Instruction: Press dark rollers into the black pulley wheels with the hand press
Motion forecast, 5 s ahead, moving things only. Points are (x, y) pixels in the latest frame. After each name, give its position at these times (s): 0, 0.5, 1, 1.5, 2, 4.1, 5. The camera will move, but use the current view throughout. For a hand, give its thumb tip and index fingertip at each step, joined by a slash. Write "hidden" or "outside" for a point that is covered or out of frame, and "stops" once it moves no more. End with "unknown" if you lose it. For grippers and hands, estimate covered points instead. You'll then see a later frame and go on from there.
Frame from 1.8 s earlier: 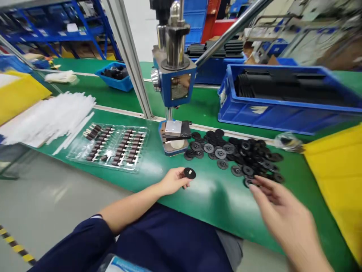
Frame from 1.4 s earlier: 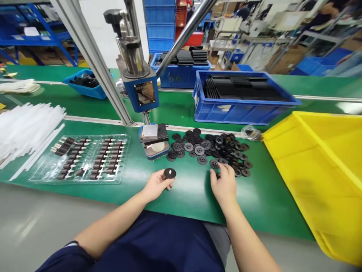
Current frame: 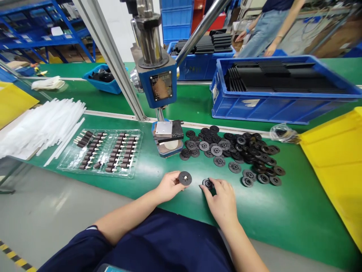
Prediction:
black disc with dark roller: (185, 178) (186, 185) (186, 186) (185, 186) (184, 184) (157, 118) (160, 116)
black pulley wheel: (208, 184) (188, 186) (188, 187) (187, 187) (185, 185) (159, 116) (162, 114)
left hand: (189, 185)/(188, 185) (187, 187)/(194, 183) (186, 188)/(196, 185) (184, 188)/(194, 186) (185, 186)/(193, 184) (167, 124)/(167, 116) (168, 121)/(169, 117)
right hand: (202, 186)/(208, 179) (187, 191)/(189, 179) (187, 193)/(187, 181) (187, 192)/(187, 181) (185, 191)/(186, 179) (270, 157)/(276, 132) unknown

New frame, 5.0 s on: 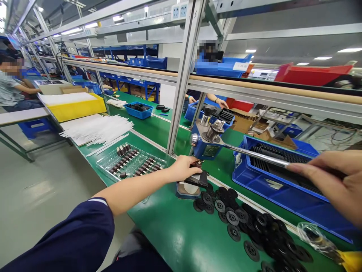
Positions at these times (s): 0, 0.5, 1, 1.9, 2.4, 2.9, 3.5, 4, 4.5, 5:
press lever with red knob: hidden hidden (257, 175) (244, 179) (244, 178) (242, 181) (241, 180) (239, 181) stops

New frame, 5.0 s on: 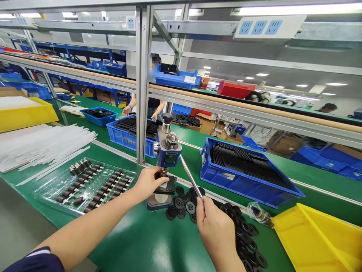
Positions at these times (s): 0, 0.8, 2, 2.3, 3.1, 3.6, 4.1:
black disc with dark roller: (160, 175) (160, 175) (162, 224) (166, 234) (167, 244) (166, 243) (171, 253)
black pulley wheel: (162, 173) (162, 174) (164, 223) (168, 235) (170, 246) (168, 244) (172, 253)
press lever with red knob: (193, 182) (193, 180) (224, 140) stops
left hand: (168, 178)/(165, 176) (168, 179)/(166, 175) (159, 218)/(163, 220) (163, 229)/(167, 230) (167, 244)/(170, 235) (167, 235)/(169, 239) (170, 246)/(176, 253)
right hand: (199, 201)/(201, 205) (200, 202)/(202, 205) (198, 241)/(200, 225) (182, 250)/(180, 245) (176, 250)/(175, 256) (176, 254)/(176, 242) (171, 265)/(176, 241)

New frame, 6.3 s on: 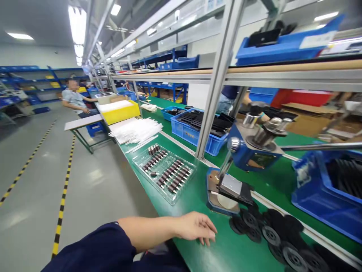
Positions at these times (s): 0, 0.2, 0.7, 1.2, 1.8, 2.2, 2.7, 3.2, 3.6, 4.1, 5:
dark roller with white shaft: (153, 175) (153, 175) (155, 174) (175, 178) (230, 271) (230, 268) (231, 270) (231, 268) (228, 257) (224, 254) (224, 256)
flat black disc: hidden hidden hidden outside outside outside outside outside (229, 254) (227, 254) (228, 258)
left hand: (217, 235)/(217, 234) (178, 176)/(179, 173) (154, 178)/(155, 175) (178, 184)/(177, 181) outside outside outside outside (234, 269)/(229, 261) (235, 270)/(229, 263) outside/(228, 265)

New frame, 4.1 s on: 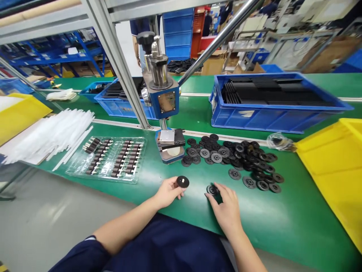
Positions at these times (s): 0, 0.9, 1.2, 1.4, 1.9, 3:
flat black disc: (183, 182) (184, 184) (184, 185) (185, 186) (183, 185) (182, 191)
black pulley wheel: (213, 190) (210, 188) (209, 188) (201, 186) (201, 186) (185, 192)
left hand: (188, 188)/(186, 186) (188, 191)/(186, 188) (189, 192)/(186, 190) (188, 192)/(189, 190) (187, 191)/(186, 190) (185, 194)/(191, 192)
right hand: (208, 192)/(213, 183) (204, 191)/(212, 183) (203, 189)/(209, 184) (200, 190)/(203, 179) (197, 187)/(201, 182) (185, 196)/(186, 186)

